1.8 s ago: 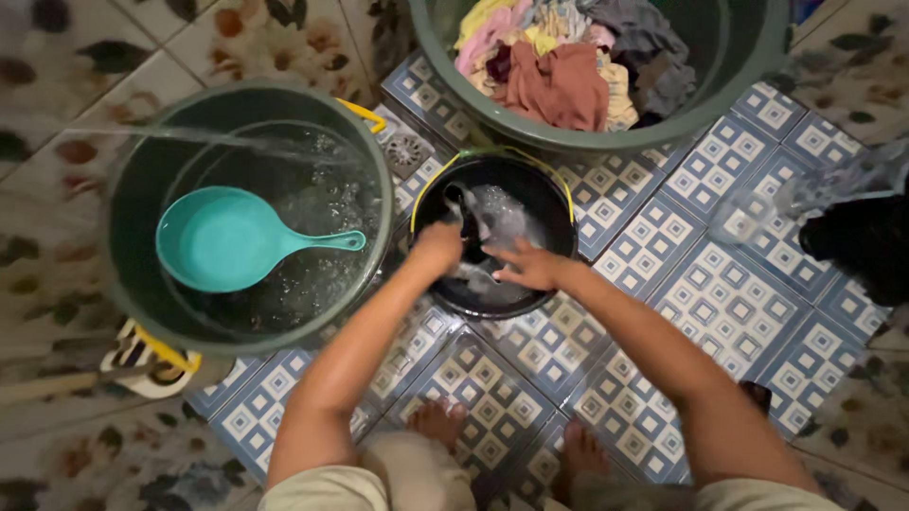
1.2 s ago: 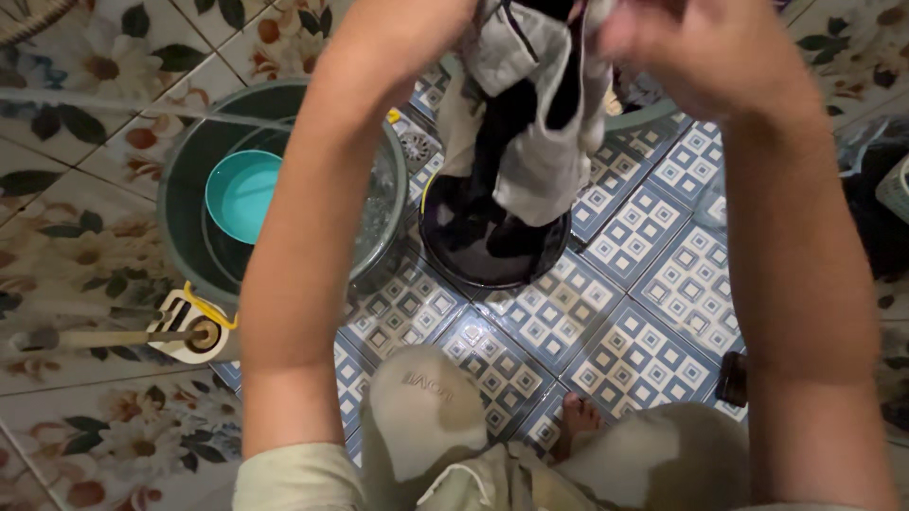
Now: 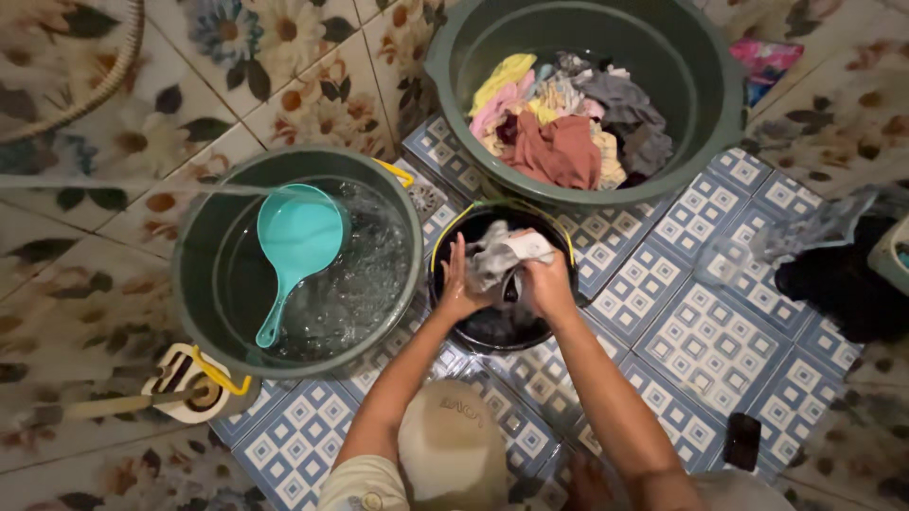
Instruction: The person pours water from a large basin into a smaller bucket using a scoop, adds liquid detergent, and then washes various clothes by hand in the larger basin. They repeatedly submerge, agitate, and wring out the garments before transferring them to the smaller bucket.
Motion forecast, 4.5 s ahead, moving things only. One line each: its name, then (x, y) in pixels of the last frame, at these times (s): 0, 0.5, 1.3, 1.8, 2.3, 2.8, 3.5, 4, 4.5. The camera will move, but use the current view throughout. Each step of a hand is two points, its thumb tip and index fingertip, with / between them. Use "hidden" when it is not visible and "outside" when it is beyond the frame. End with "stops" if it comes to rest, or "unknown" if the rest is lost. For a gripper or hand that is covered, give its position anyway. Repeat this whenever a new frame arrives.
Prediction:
black and light grey garment: (504, 258) (555, 245) (563, 326) (552, 334) (571, 257) (551, 114) stops
black bucket with yellow handle: (503, 277) (503, 277) (503, 277) (503, 277) (503, 277) (503, 277) (533, 298) (584, 353) (588, 367)
left hand: (501, 299)/(462, 235) (507, 230)/(497, 200) (541, 354)/(578, 351) (538, 342)/(572, 329) (542, 240)/(542, 204) (528, 276)/(522, 274) (536, 337)/(534, 336) (584, 372)/(575, 360) (576, 335)/(571, 334)
right hand: (524, 252)/(517, 242) (613, 234)/(598, 225) (546, 274)/(532, 268) (530, 287)/(521, 290) (575, 211)/(563, 205) (539, 264)/(526, 257) (583, 317)/(568, 318) (620, 346)/(599, 340) (591, 312)/(587, 308)

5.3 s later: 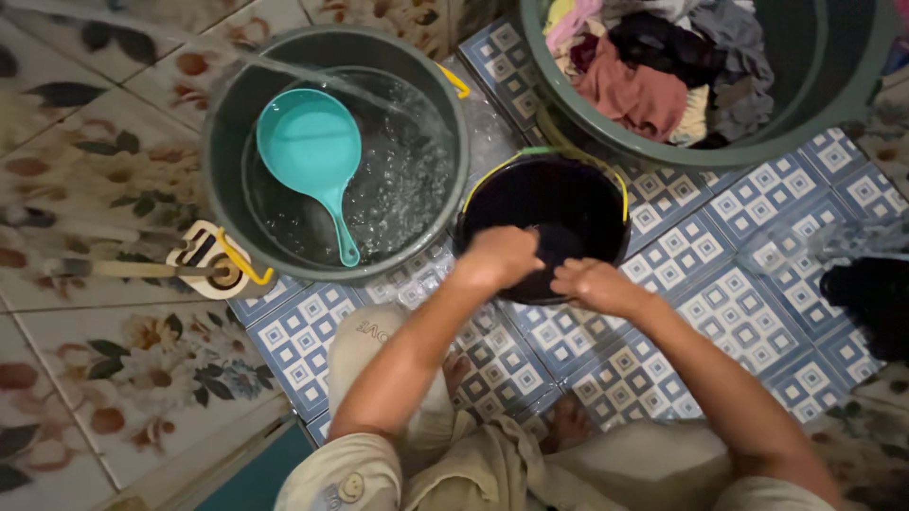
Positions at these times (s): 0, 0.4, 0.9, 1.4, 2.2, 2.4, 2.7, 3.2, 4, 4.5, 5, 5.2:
black bucket with yellow handle: (543, 227) (536, 219) (527, 202) (533, 206) (534, 210) (531, 211) (539, 209) (545, 216) (516, 245) (564, 251) (673, 272) (709, 291)
teal plastic water scoop: (310, 148) (326, 130) (361, 133) (392, 140) (429, 125) (454, 121) (483, 107) (377, 134) (384, 123) (399, 163) (379, 164) (375, 153)
left hand: (545, 267)/(529, 253) (349, 187)/(338, 188) (344, 178)/(340, 183) (373, 202)/(359, 217) (387, 192)/(358, 186) (397, 196)/(370, 187) (407, 189)/(381, 181) (354, 193)/(326, 189) (376, 184)/(355, 182) (376, 200)/(372, 202) (361, 207)/(346, 223) (343, 211)/(328, 225)
right hand: (573, 307)/(563, 292) (568, 306)/(542, 276) (493, 288)/(474, 251) (486, 257)/(491, 250) (493, 255)/(498, 249) (490, 256)/(497, 252) (480, 266)/(486, 245) (518, 260)/(508, 237) (564, 218)/(560, 213) (619, 213)/(611, 201) (646, 348)/(646, 329) (668, 360)/(665, 342)

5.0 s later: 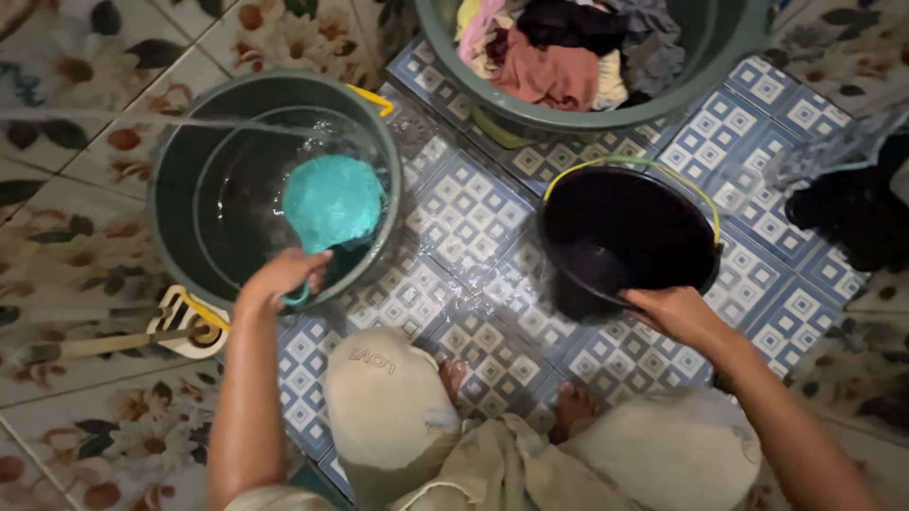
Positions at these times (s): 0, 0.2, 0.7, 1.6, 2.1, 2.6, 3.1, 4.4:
black bucket with yellow handle: (628, 238) (667, 248) (711, 251) (713, 249) (699, 257) stops
teal plastic water scoop: (331, 207) (312, 189) (563, 185) (681, 201) (545, 128) (323, 208) (318, 175) (699, 166)
left hand: (329, 257)/(318, 275) (308, 260)/(298, 277) (501, 258)/(481, 272) (609, 248)/(607, 233) (467, 228)/(463, 210) (317, 251)/(314, 254) (300, 242)/(311, 249) (616, 233)/(608, 223)
right hand: (628, 316)/(622, 298) (652, 323)/(643, 306) (662, 320)/(649, 299) (636, 313)/(645, 295) (606, 282)/(602, 255) (551, 289)/(535, 265) (580, 297)/(568, 279) (580, 308)/(571, 288)

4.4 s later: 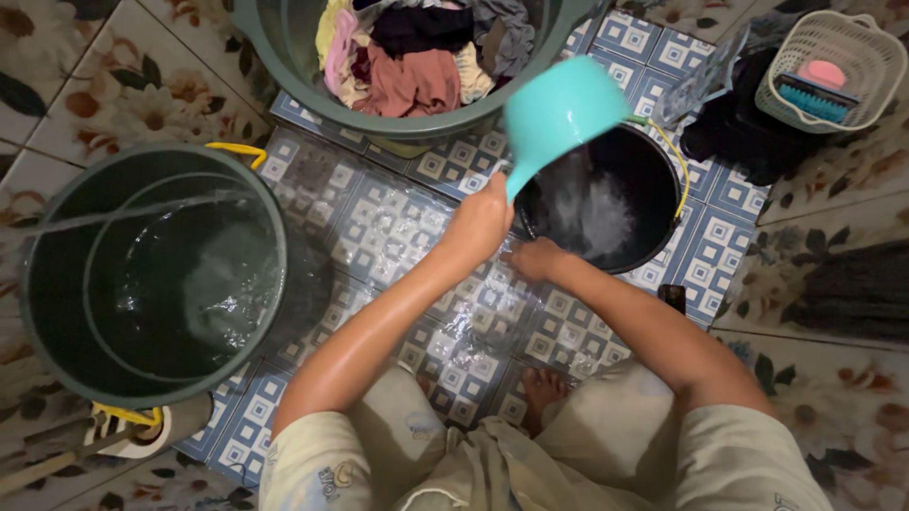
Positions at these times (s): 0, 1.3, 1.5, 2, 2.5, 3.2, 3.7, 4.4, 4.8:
teal plastic water scoop: (562, 114) (234, 246) (188, 240) (387, 167) (506, 141) (176, 151) (236, 254) (136, 62) outside
left hand: (508, 201)/(498, 193) (241, 296)/(254, 295) (215, 315)/(232, 305) (357, 255)/(365, 254) (485, 220)/(473, 210) (239, 274)/(200, 239) (249, 285)/(247, 290) (181, 136)/(200, 153) (250, 20)/(238, 10)
right hand: (519, 277)/(506, 260) (514, 272)/(501, 255) (521, 273)/(504, 260) (511, 275)/(498, 259) (507, 275)/(493, 262) (457, 221)/(442, 204) (384, 151)/(370, 106) (395, 159)/(374, 108) (401, 166)/(376, 110)

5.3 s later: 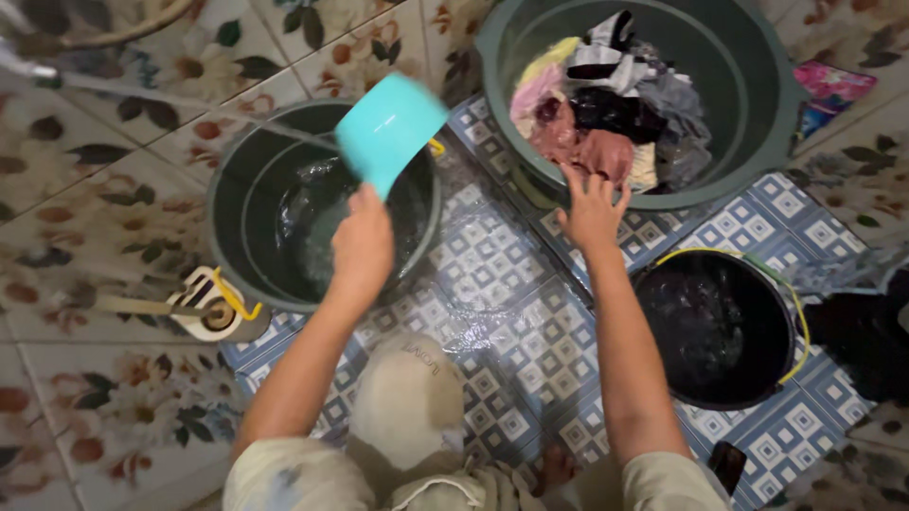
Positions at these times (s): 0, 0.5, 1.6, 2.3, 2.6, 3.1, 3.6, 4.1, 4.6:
teal plastic water scoop: (389, 131) (374, 229) (509, 35) (324, 213) (373, 242) (377, 153) (492, 69) (452, 90) (347, 241)
left hand: (379, 214)/(369, 194) (367, 254)/(366, 260) (514, 105)/(498, 96) (335, 258)/(329, 257) (367, 261)/(367, 268) (370, 215)/(380, 220) (510, 131)/(493, 127) (425, 184)/(415, 164) (344, 271)/(342, 269)

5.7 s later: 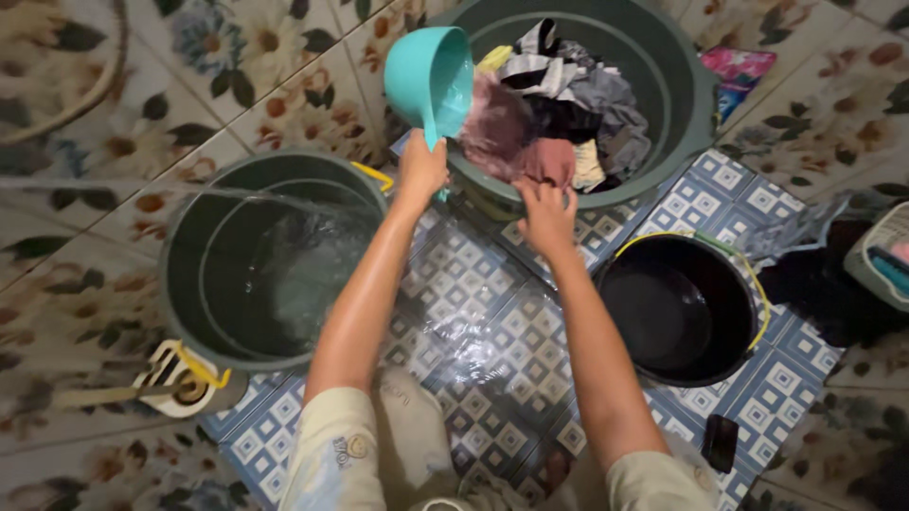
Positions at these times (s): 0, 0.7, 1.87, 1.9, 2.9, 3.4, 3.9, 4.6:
teal plastic water scoop: (429, 81) (259, 281) (290, 271) stops
pink and blue Royale detergent pouch: (736, 80) (736, 80) (736, 80) (736, 80) (834, 167) (628, 317) (595, 304) (639, 331)
left hand: (443, 140)/(434, 144) (286, 321)/(258, 317) (649, 215)/(630, 203) (648, 215)/(629, 202) (669, 185)/(653, 169) (600, 286)/(616, 259) (581, 266)/(591, 258) (591, 282)/(599, 269)
right hand: (522, 224)/(519, 184) (508, 230)/(506, 196) (741, 144)/(742, 136) (738, 134)/(740, 121) (884, 150)/(887, 145) (691, 293)/(691, 280) (626, 305)/(626, 288) (666, 327)/(670, 315)

